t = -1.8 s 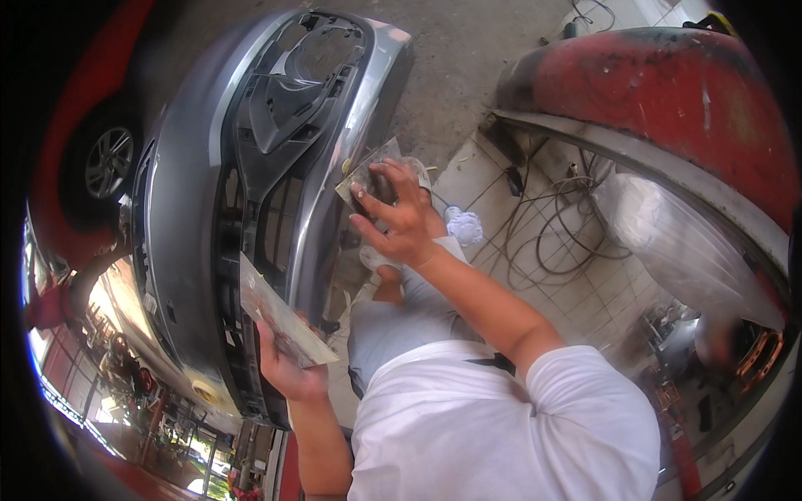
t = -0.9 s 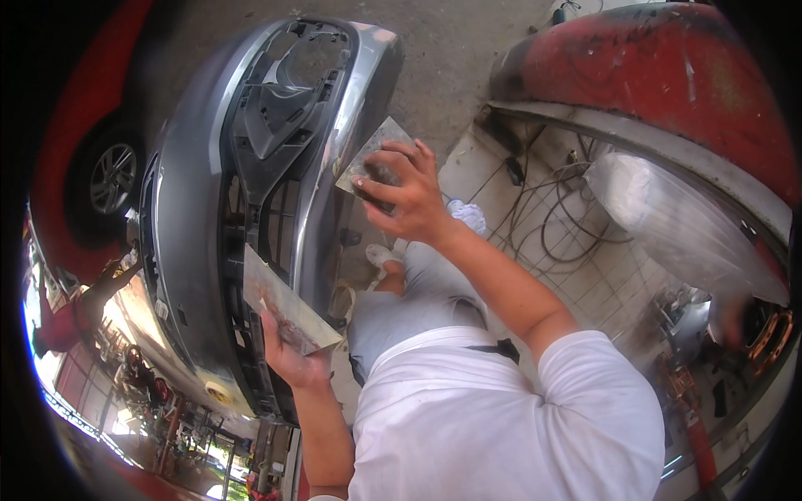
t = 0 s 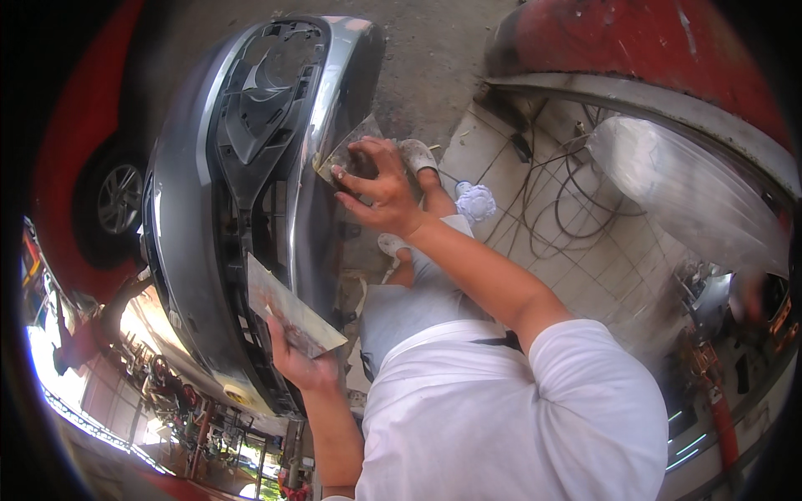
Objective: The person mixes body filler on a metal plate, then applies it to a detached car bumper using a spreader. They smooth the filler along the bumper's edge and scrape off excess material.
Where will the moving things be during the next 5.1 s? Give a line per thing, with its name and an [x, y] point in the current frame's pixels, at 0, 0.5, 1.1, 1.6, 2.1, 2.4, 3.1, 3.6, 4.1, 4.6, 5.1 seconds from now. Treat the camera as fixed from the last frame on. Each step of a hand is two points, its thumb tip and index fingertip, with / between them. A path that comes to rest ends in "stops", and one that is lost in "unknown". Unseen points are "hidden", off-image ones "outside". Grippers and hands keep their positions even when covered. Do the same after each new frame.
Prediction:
large metal mixing plate: [288, 311] [299, 307] [283, 277] [308, 228] [257, 229] [270, 225] [270, 228] [267, 228] [269, 227] [267, 232] [266, 233]
small metal filler spreader: [355, 157] [353, 152] [345, 228] [379, 210] [353, 133] [338, 143] [343, 141] [340, 178] [332, 145] [350, 139] [338, 178]
left hand: [264, 319]/[272, 297] [277, 319]/[283, 290] [261, 296]/[250, 276] [290, 255]/[263, 235] [236, 229]/[246, 202] [248, 227]/[259, 201] [248, 230]/[262, 206] [246, 231]/[260, 208] stops
right hand: [344, 199]/[337, 178] [351, 199]/[337, 182] [361, 243]/[329, 212] [388, 255]/[364, 230] [357, 148]/[348, 127] [338, 162]/[333, 134] [346, 156]/[336, 129] [342, 193]/[330, 163] [331, 165]/[328, 133] [353, 158]/[340, 130] [345, 190]/[329, 164]

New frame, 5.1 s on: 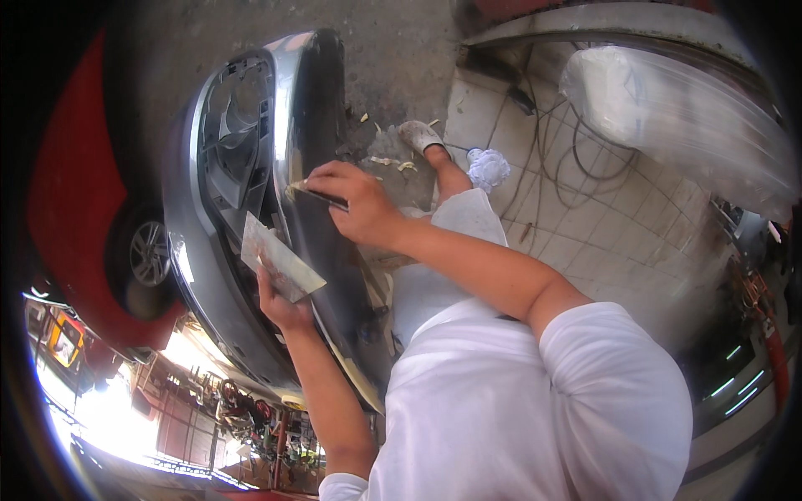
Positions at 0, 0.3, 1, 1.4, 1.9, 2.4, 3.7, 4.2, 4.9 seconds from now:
large metal mixing plate: [277, 259] [279, 261] [325, 348] [379, 430] [459, 427] [458, 420] [357, 443] [352, 444] [359, 419]
small metal filler spreader: [320, 197] [313, 184] [392, 326] [437, 396] [418, 410] [443, 415] [347, 450] [336, 421] [283, 392]
roll of masking tape: hidden hidden [297, 404] [297, 404] [297, 404] [297, 408] [249, 364] stops
left hand: [259, 267]/[264, 240] [261, 269]/[264, 242] [310, 378]/[299, 346] [378, 441]/[367, 425] [464, 436]/[450, 424] [465, 429]/[456, 418] [366, 448]/[360, 440] [360, 450]/[356, 439] [361, 429]/[360, 416]
right hand: [330, 205]/[307, 187] [324, 197]/[306, 172] [422, 268]/[380, 275] [422, 399]/[431, 397] [415, 414]/[406, 404] [305, 401]/[301, 402] [355, 445]/[353, 455] [339, 420]/[335, 424] [291, 393]/[288, 389]

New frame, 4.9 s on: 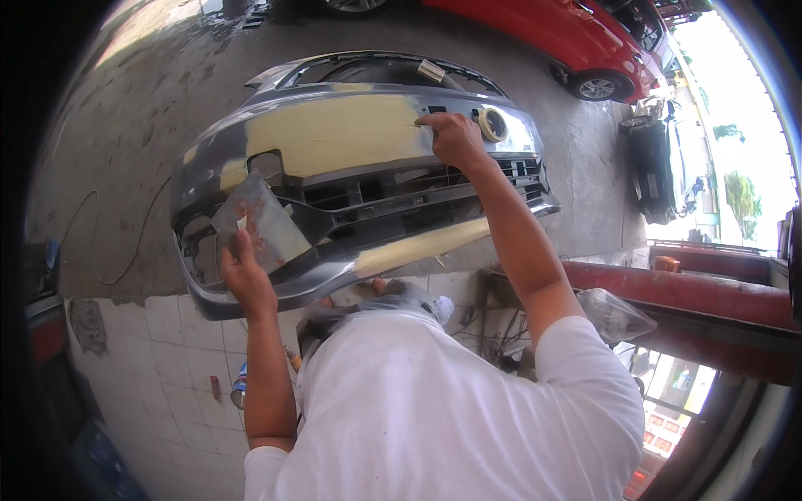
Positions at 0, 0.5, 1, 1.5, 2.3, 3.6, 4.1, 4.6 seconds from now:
large metal mixing plate: [261, 225] [264, 243] [262, 238] [268, 233] [271, 235] [257, 246] [254, 247] [257, 254]
small metal filler spreader: [425, 121] [396, 128] [414, 120] [422, 110] [386, 119] [407, 104] [404, 108] [382, 126]
left hand: [240, 230]/[244, 228] [243, 250]/[248, 245] [240, 243]/[248, 238] [244, 238]/[252, 231] [248, 242]/[258, 235] [233, 253]/[243, 246] [231, 256]/[239, 248] [230, 265]/[238, 255]
right hand: [435, 136]/[414, 126] [416, 130]/[395, 122] [430, 126]/[411, 119] [432, 120]/[416, 111] [397, 127]/[384, 118] [408, 110]/[395, 101] [409, 115]/[394, 109] [388, 130]/[371, 121]

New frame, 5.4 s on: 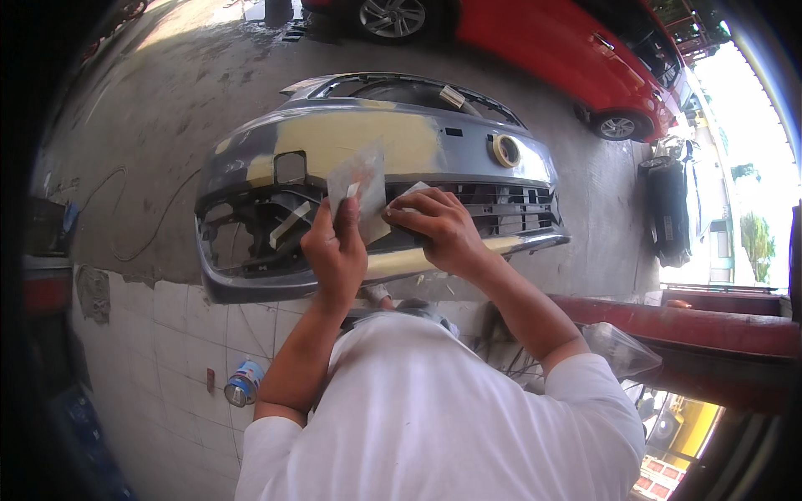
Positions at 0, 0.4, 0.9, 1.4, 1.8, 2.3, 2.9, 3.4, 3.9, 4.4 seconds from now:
large metal mixing plate: [360, 195] [284, 219] [293, 226] [292, 229] [290, 231] [291, 229] [267, 278] [227, 420] [177, 415] [165, 404]
small metal filler spreader: [407, 204] [438, 132] [428, 144] [425, 147] [414, 143] [418, 188] [358, 218] [268, 374] [182, 394] [148, 371]
left hand: [353, 202]/[348, 192] [265, 224]/[270, 221] [276, 232]/[280, 229] [275, 234]/[282, 228] [270, 236]/[280, 233] [268, 233]/[278, 228] [260, 297]/[261, 286] [234, 435]/[235, 423] [179, 430]/[180, 417] [165, 419]/[174, 411]
right hand: [415, 230]/[389, 216] [445, 140]/[435, 130] [439, 150]/[427, 139] [443, 154]/[425, 145] [429, 151]/[411, 142] [425, 203]/[403, 175] [377, 229]/[349, 222] [303, 366]/[275, 401] [192, 381]/[187, 401] [149, 373]/[143, 368]

